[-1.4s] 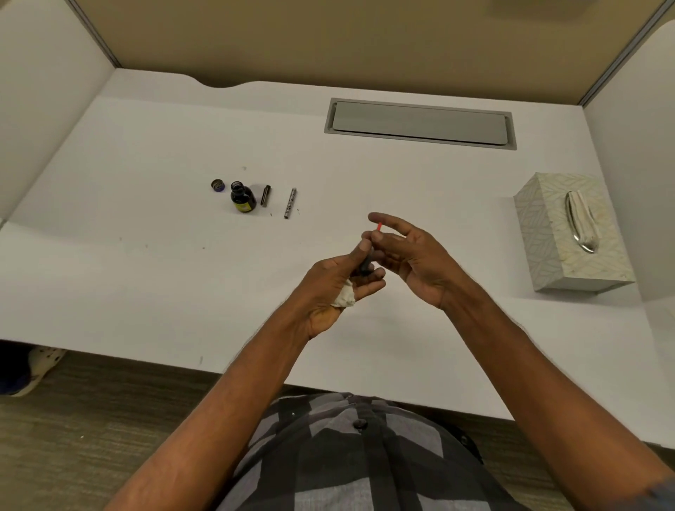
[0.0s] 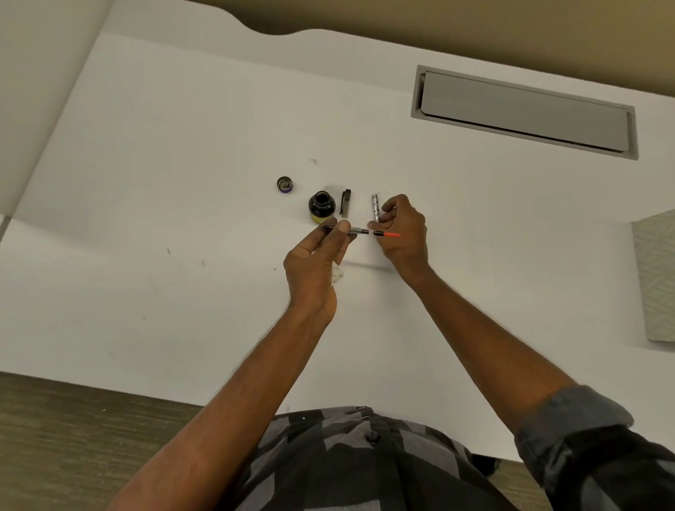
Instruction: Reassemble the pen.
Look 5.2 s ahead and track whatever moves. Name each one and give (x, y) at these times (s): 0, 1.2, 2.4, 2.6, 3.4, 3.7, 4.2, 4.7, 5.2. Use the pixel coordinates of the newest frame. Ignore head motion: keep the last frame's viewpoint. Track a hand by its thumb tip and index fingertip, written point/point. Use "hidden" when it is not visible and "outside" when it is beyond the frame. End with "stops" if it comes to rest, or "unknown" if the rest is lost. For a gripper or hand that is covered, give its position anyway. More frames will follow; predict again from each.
fountain pen nib section with red converter: (355, 230) (453, 286) (500, 318) (504, 320) (496, 314) (495, 315) (495, 312) stops
patterned silver pen barrel: (376, 209) (526, 306) (553, 336) (551, 338) (550, 334) (547, 332) (542, 327) (543, 324) (539, 321)
crumpled white tissue: (336, 274) (419, 329) (463, 359) (465, 361) (459, 355) (459, 355) (459, 352) stops
left hand: (343, 228)/(339, 225) (438, 282)/(434, 277) (490, 311)/(481, 301) (492, 312)/(485, 304) (485, 308)/(478, 298) (484, 307)/(477, 299) (483, 305)/(478, 296) stops
right hand: (373, 227)/(385, 215) (527, 305)/(526, 291) (568, 336)/(562, 321) (567, 339)/(563, 328) (557, 339)/(564, 314) (559, 337)/(560, 314) (560, 331)/(560, 313) (560, 331)/(569, 307) (568, 323)/(565, 306)

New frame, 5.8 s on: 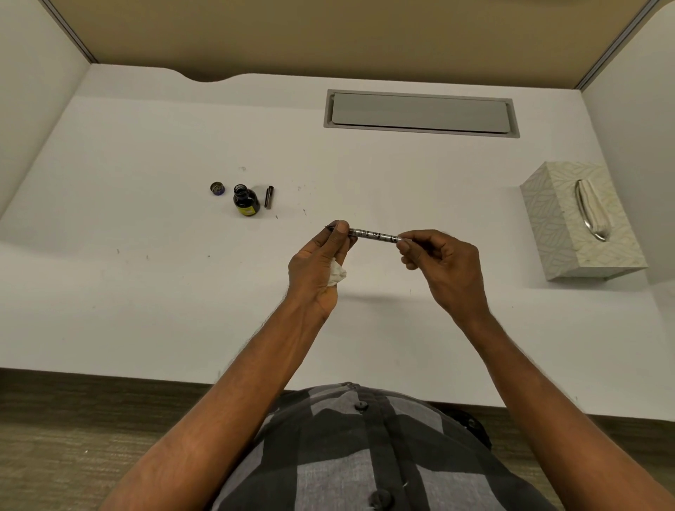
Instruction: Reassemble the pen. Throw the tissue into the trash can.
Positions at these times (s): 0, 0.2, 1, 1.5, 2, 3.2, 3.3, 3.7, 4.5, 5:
fountain pen nib section with red converter: (346, 231) (342, 230) (337, 222) (321, 204) (308, 195) (302, 193) (304, 193) (304, 193) (304, 193) hidden
patterned silver pen barrel: (377, 236) (372, 235) (357, 254) (325, 237) (310, 225) (303, 214) (302, 209) (302, 209) (302, 209) hidden
crumpled white tissue: (336, 273) (340, 272) (332, 268) hidden hidden hidden (301, 244) (380, 279) outside outside
left hand: (344, 230)/(343, 225) (342, 230)/(343, 225) (339, 227)/(340, 226) (315, 224)/(314, 215) (298, 208)/(300, 204) (296, 200)/(304, 208) (301, 203)/(318, 214) (376, 262)/(388, 268) outside outside
right hand: (404, 245)/(403, 240) (400, 240)/(398, 244) (355, 247)/(351, 239) (323, 228)/(321, 216) (301, 206)/(306, 200) (297, 233)/(301, 217) (301, 248)/(305, 227) (385, 285)/(390, 271) outside outside

